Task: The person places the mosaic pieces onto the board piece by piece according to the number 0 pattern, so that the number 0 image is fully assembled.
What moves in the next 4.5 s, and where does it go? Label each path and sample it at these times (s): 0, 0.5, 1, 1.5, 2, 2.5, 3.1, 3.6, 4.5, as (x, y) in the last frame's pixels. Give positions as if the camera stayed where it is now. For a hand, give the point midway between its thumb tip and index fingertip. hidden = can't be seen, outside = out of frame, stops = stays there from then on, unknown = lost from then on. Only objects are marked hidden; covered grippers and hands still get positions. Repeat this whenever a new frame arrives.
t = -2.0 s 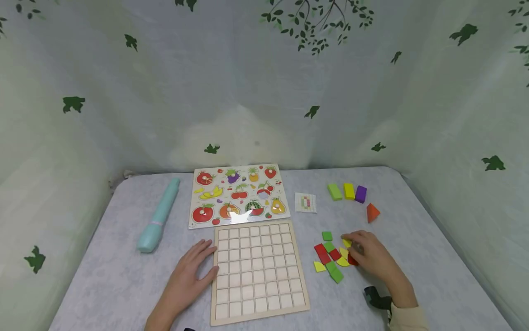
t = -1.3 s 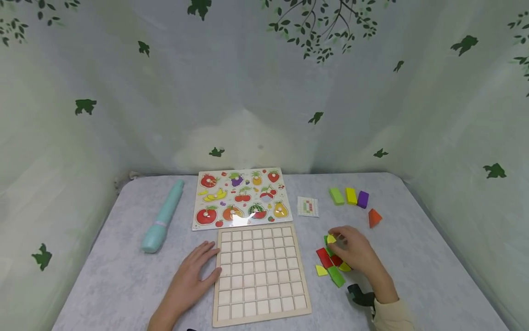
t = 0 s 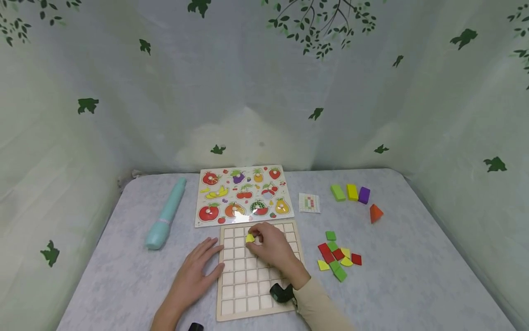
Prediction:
red square tile: (323, 248) (323, 248) (323, 248) (323, 248) (323, 249) (323, 249) (322, 247) (306, 243) (261, 242)
right hand: (240, 239) (241, 242) (241, 242) (255, 240) (287, 242) (316, 250) (313, 249) (296, 246) (251, 242)

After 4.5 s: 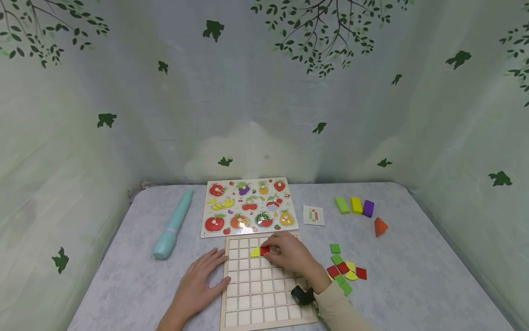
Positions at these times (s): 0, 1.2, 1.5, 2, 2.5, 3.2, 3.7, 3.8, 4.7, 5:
yellow quarter-circle tile: (351, 266) (351, 266) (351, 266) (351, 259) (332, 251) (278, 248) (274, 248) stops
right hand: (256, 251) (326, 257) (340, 262) (340, 258) (322, 253) (270, 249) (264, 252) (265, 252) (280, 252) (301, 254)

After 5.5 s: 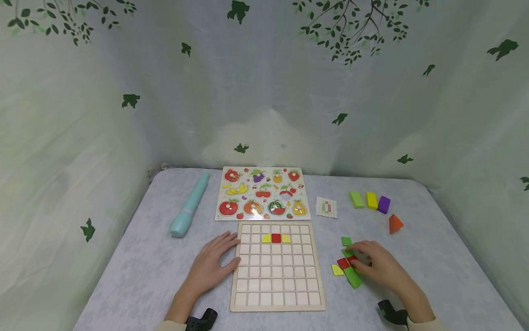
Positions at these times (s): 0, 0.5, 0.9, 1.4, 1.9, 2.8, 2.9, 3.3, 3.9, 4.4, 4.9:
red square tile: (352, 260) (352, 260) (352, 260) (352, 260) (353, 261) (311, 248) (304, 248) (287, 248) stops
right hand: (340, 257) (350, 269) (352, 269) (350, 266) (346, 264) (305, 250) (297, 250) (283, 251) (313, 248) (348, 257) (364, 267)

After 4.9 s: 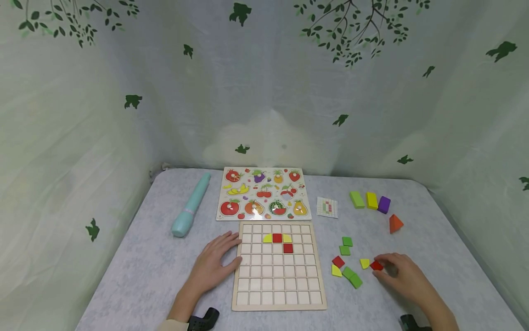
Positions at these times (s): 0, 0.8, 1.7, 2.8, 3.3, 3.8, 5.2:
red square tile: (377, 266) (334, 249) (289, 258) stops
red square tile: (338, 262) (338, 262) (338, 262) (338, 262) (338, 262) (341, 261) (299, 268)
right hand: (365, 267) (324, 250) (279, 260) (304, 259) (321, 260) (329, 263) (287, 270)

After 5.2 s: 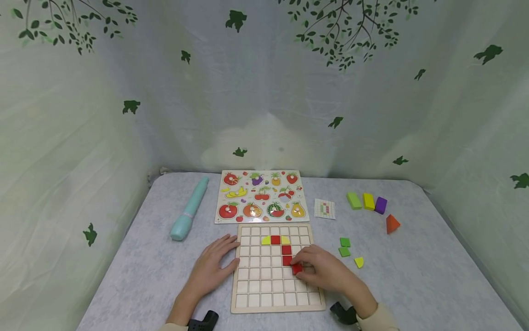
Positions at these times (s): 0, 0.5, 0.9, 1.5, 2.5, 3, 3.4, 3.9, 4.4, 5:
yellow quarter-circle tile: (359, 262) (359, 262) (359, 262) (359, 262) (359, 262) (357, 262) (338, 262) (312, 270) (294, 282) (289, 285)
right hand: (286, 271) (278, 275) (279, 274) (307, 268) (350, 265) (347, 265) (328, 264) (302, 271) (284, 283) (280, 286)

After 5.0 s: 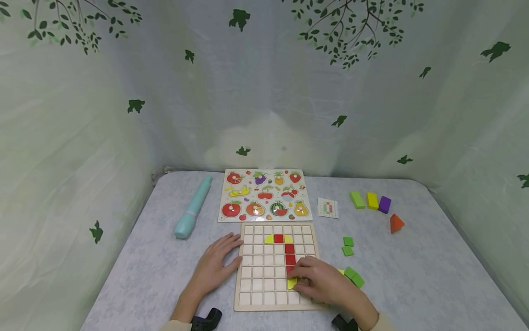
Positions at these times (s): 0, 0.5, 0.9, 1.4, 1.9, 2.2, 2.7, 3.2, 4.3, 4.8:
green square tile: (359, 281) (359, 281) (359, 281) (359, 281) (358, 273) (343, 270) (309, 272) (284, 282) stops
right hand: (283, 284) (306, 274) (325, 270) (342, 278) (343, 276) (330, 271) (297, 274) (273, 285) (275, 284) (298, 276)

